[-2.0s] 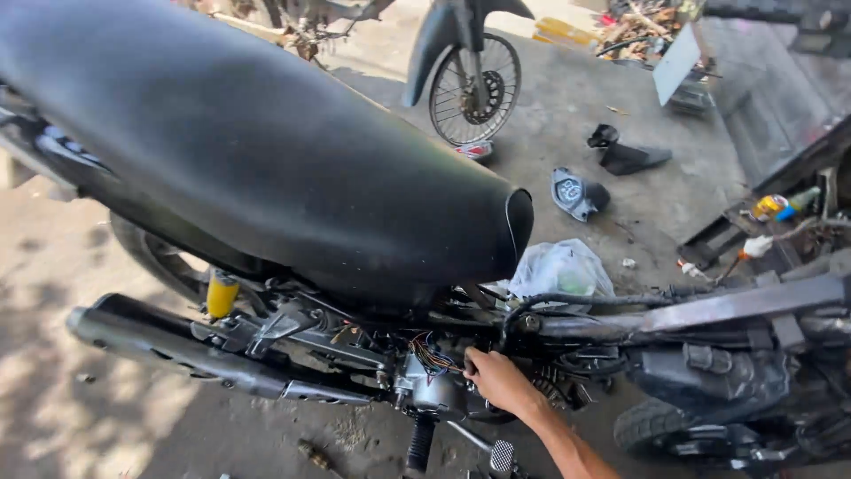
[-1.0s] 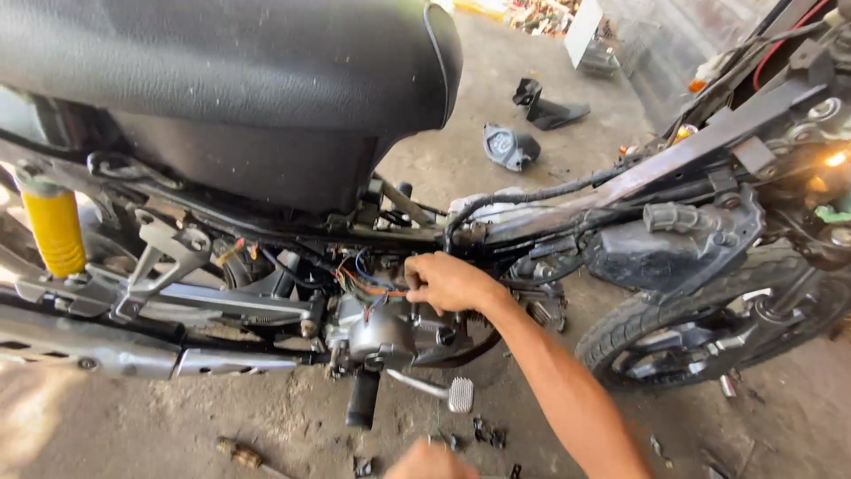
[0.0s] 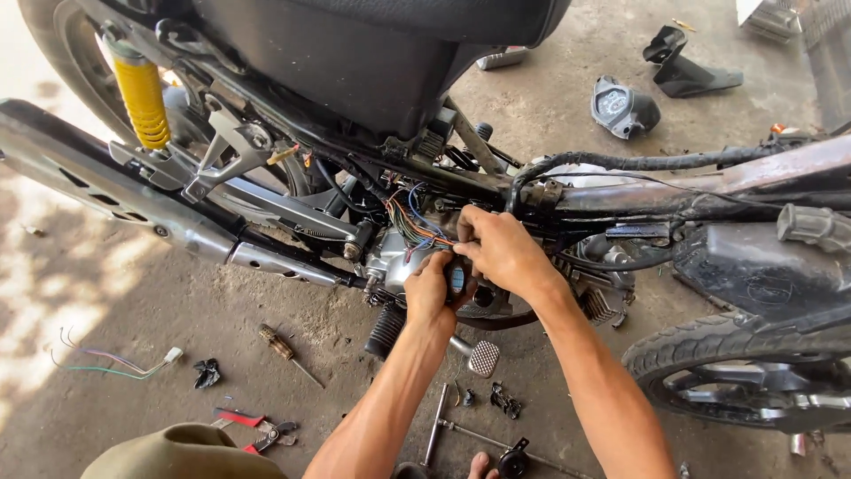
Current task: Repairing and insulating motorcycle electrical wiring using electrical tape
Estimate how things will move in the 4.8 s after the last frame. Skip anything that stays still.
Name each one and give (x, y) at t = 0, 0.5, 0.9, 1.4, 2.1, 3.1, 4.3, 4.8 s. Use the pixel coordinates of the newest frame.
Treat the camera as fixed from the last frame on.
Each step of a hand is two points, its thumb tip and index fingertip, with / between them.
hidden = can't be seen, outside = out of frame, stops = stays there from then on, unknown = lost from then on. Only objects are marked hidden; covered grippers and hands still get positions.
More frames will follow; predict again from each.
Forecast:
black electrical tape roll: (456, 279) (458, 278) (457, 282) (452, 281) (467, 209) (445, 273) (450, 215) (439, 271)
left hand: (451, 251)/(448, 253) (456, 253)/(452, 254) (457, 256)/(452, 261) (456, 302)/(446, 303) (464, 216)/(454, 200) (469, 272)/(461, 265) (454, 264)/(454, 251) (468, 264)/(456, 261)
right hand: (459, 249)/(462, 246) (466, 255)/(463, 232) (469, 253)/(463, 238) (466, 254)/(458, 244) (468, 258)/(469, 240) (466, 254)/(462, 243) (452, 248)/(450, 220) (464, 249)/(458, 230)

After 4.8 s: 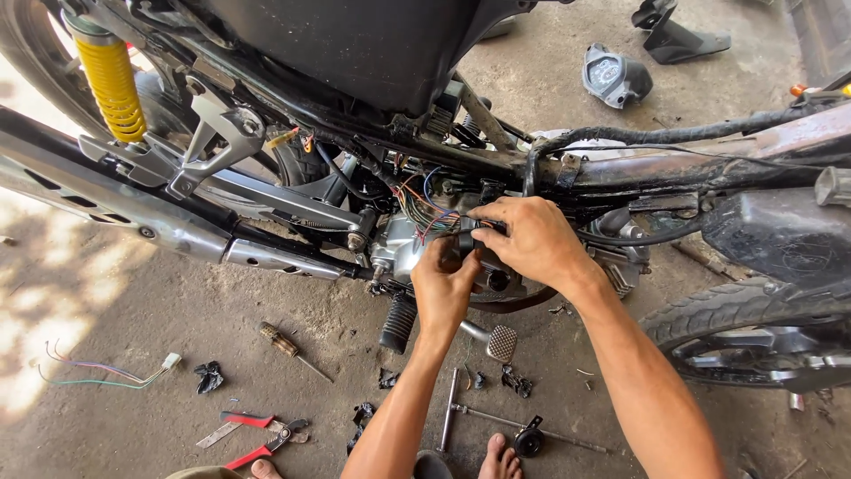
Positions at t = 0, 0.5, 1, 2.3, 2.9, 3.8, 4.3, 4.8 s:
black electrical tape roll: (451, 259) (454, 196) (477, 193) (457, 192) (441, 184) (430, 186) (447, 181) (421, 246)
multicolored wire harness: (433, 217) (426, 199) (418, 182) (415, 192) (416, 182) (408, 207) stops
left hand: (481, 250)/(467, 248) (467, 208)/(441, 205) (435, 224)/(441, 206) (432, 225)/(447, 215) (438, 221)/(443, 210) (440, 263)/(431, 228) (452, 237)/(428, 224) (442, 243)/(422, 236)
right hand: (480, 235)/(471, 214) (474, 235)/(472, 221) (476, 231)/(443, 197) (470, 230)/(460, 172) (460, 219)/(451, 189) (458, 229)/(440, 201) (463, 222)/(483, 212) (465, 227)/(475, 218)

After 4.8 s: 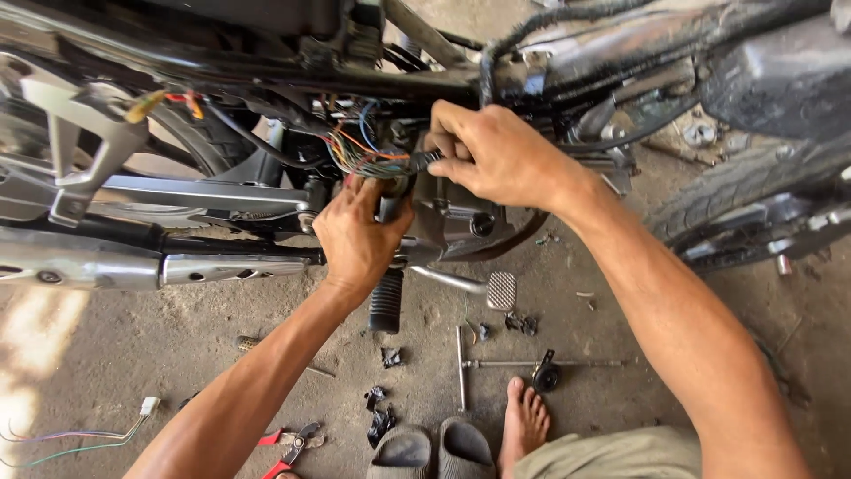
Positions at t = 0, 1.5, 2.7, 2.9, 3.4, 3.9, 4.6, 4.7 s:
black electrical tape roll: (390, 208) (410, 206) stops
left hand: (413, 197)/(389, 194) (323, 158)/(337, 143) (342, 177)/(362, 155) (344, 184)/(367, 153) (346, 161)/(373, 139) (357, 164)/(367, 165) (354, 170)/(375, 153) (354, 169)/(379, 151)
right hand: (437, 171)/(448, 157) (417, 173)/(401, 155) (429, 177)/(406, 145) (431, 178)/(394, 127) (427, 175)/(403, 157) (429, 179)/(401, 161) (425, 188)/(400, 157) (426, 184)/(405, 164)

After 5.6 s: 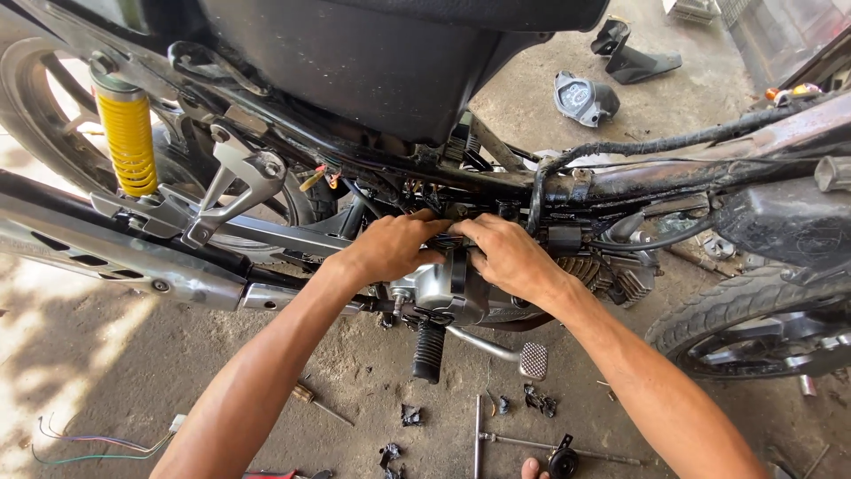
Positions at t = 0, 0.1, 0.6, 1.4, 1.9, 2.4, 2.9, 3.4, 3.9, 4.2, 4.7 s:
black electrical tape roll: (459, 270) (459, 270) (459, 270) (459, 270) (459, 270) (459, 270) (459, 270) (459, 270) (452, 227) (460, 216) (453, 207)
multicolored wire harness: (445, 238) (444, 237) (432, 212) (429, 217) (427, 220) (429, 220) (426, 219) (429, 230) hidden hidden hidden
left hand: (444, 260)/(444, 229) (442, 262)/(445, 237) (433, 233)/(444, 220) (433, 236)/(439, 231) (433, 238)/(439, 232) (432, 238)/(435, 233) (434, 237)/(443, 219) (450, 303)/(438, 253) (466, 254)/(452, 214) (466, 234)/(464, 201) (454, 202)/(452, 203)
right hand: (477, 253)/(458, 232) (477, 254)/(458, 226) (466, 228)/(460, 189) (472, 230)/(461, 225) (485, 247)/(462, 228) (472, 239)/(467, 228) (475, 237)/(462, 224) (475, 236)/(460, 224) (479, 233)/(471, 224) (478, 235)/(475, 233) (473, 239)/(469, 221)

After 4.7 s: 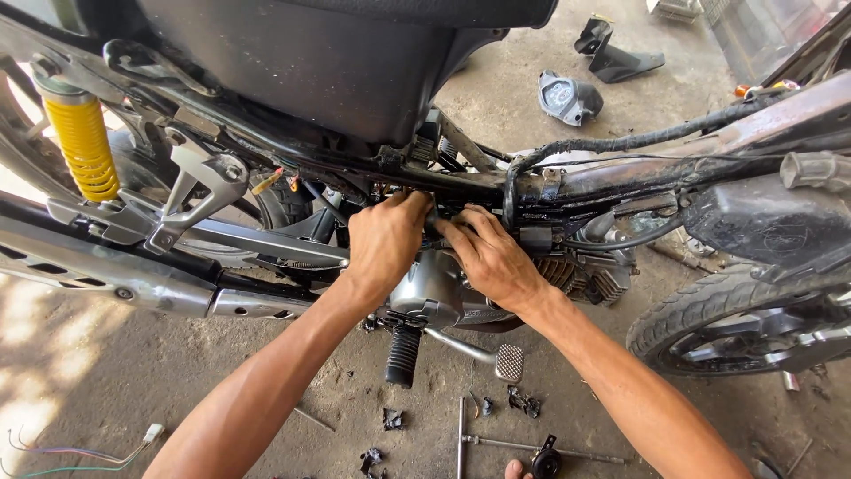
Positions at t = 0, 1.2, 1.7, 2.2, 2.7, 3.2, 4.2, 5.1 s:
black electrical tape roll: (428, 210) (410, 276) (430, 219) (425, 214) (384, 261) (388, 293) (424, 210) (438, 219)
multicolored wire harness: hidden (404, 231) (403, 235) (395, 232) (387, 228) (397, 229) stops
left hand: (426, 205)/(425, 205) (427, 281)/(411, 277) (432, 244)/(430, 217) (419, 219)/(417, 213) (412, 251)/(376, 246) (406, 292)/(388, 283) (368, 238)/(368, 234) (439, 258)/(435, 232)
right hand: (447, 242)/(443, 224) (448, 240)/(444, 225) (434, 242)/(441, 231) (436, 246)/(433, 221) (425, 241)/(424, 225) (427, 242)/(428, 228) (424, 247)/(422, 216) (428, 246)/(436, 240)

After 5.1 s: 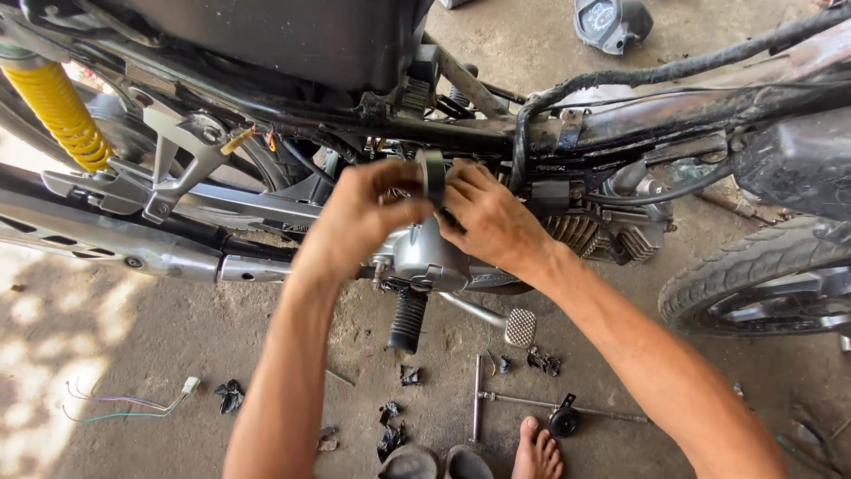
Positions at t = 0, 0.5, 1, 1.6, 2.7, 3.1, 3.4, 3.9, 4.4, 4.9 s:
black electrical tape roll: (432, 177) (417, 158) (401, 225) (390, 234) (421, 170) (395, 228) (386, 226) hidden hidden hidden
multicolored wire harness: (399, 196) (397, 195) (395, 195) (398, 192) (390, 193) (387, 194) (386, 189) (384, 193) (402, 201) (413, 206)
left hand: (434, 221)/(430, 192) (429, 163)/(405, 161) (427, 221)/(414, 217) (402, 244)/(386, 238) (432, 174)/(419, 175) (420, 232)/(402, 208) (417, 216)/(405, 201) (396, 226)/(380, 210) (360, 182)/(379, 172) (399, 168)/(400, 170)
right hand: (430, 207)/(438, 200) (428, 210)/(427, 189) (426, 213)/(425, 192) (432, 211)/(429, 199) (414, 215)/(426, 190) (411, 216)/(409, 178) (412, 214)/(415, 186) (391, 217)/(408, 196) (407, 220)/(411, 200) (416, 217)/(420, 193)

